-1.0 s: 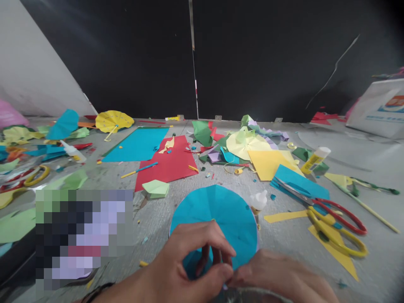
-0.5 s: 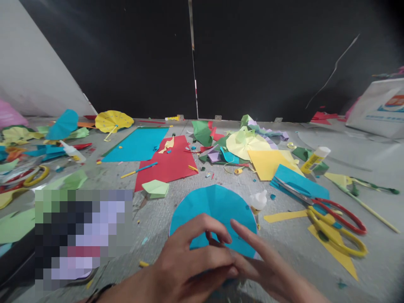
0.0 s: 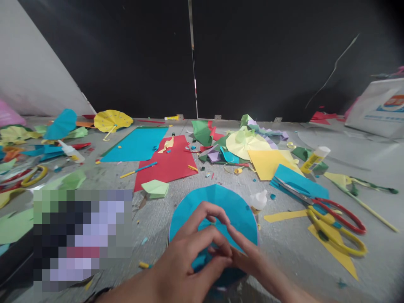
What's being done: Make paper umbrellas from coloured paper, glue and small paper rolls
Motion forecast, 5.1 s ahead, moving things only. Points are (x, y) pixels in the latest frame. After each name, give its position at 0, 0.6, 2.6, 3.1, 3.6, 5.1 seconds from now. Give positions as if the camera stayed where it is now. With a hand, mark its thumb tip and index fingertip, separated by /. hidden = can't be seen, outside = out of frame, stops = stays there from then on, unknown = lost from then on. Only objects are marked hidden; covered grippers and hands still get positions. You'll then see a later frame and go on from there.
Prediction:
left hand: (222, 254)/(230, 264) (222, 256)/(231, 263) (208, 244)/(222, 252) (213, 250)/(226, 253) (206, 234)/(216, 244) (208, 241)/(218, 251)
right hand: (217, 249)/(197, 231) (235, 268)/(213, 242) outside/(240, 235) outside/(223, 242) outside/(244, 232) unknown

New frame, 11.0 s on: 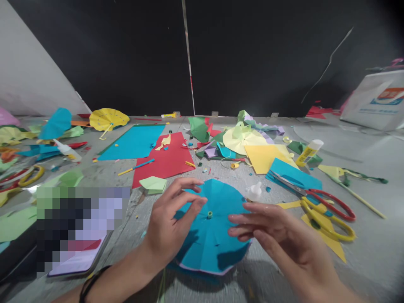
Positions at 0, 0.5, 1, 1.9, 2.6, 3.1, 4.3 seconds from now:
left hand: (202, 198)/(205, 207) (209, 216)/(214, 223) (217, 255)/(228, 261) (208, 238)/(217, 245) (210, 249)/(221, 253) (208, 248)/(220, 254) (197, 214)/(210, 212)
right hand: (254, 227)/(243, 212) (245, 236)/(237, 215) (245, 256)/(225, 210) (238, 244)/(219, 211) (224, 286)/(205, 225) outside/(215, 226) (245, 272)/(235, 214)

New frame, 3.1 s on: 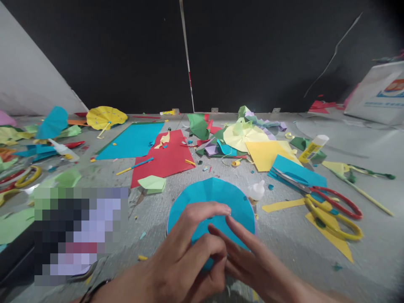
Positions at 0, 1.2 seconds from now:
left hand: (210, 251)/(222, 257) (197, 216)/(211, 214)
right hand: outside/(216, 226) (249, 277)/(238, 215)

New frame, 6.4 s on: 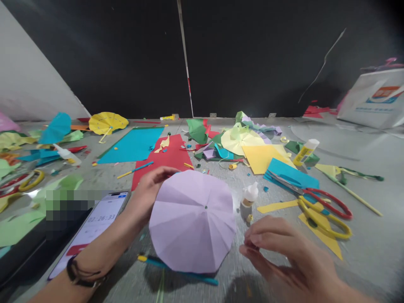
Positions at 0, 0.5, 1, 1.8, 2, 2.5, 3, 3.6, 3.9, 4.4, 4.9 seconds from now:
blue and lilac paper umbrella canopy: (205, 208) (195, 215) stops
left hand: (179, 177)/(177, 175) (224, 262)/(233, 269) (243, 273)/(232, 262) (231, 277)/(226, 276) (229, 280)/(223, 280) (221, 260)/(217, 261) (236, 268)/(229, 270) (231, 276)/(226, 259) (237, 272)/(229, 276) (238, 271)/(237, 277) (235, 268)/(232, 278)
right hand: (253, 248)/(253, 248) (232, 231)/(232, 238) (233, 235)/(263, 302) (230, 241)/outside (230, 242)/outside (230, 239)/outside (230, 243)/outside (233, 247)/outside (231, 246)/outside (238, 237)/outside (242, 243)/outside

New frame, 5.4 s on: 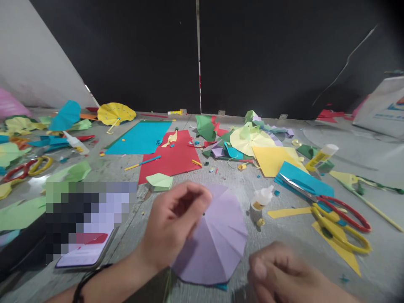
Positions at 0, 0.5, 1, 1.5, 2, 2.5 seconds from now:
left hand: (211, 195)/(209, 205) (197, 179)/(195, 183) (199, 182)/(199, 187) (200, 181)/(204, 187) (205, 191)/(215, 196) (226, 230)/(237, 234)
right hand: (249, 255)/outside (242, 247)/(228, 251) (243, 262)/(229, 246) (240, 252)/(233, 261) (243, 248)/(219, 266) (239, 287)/(236, 289)

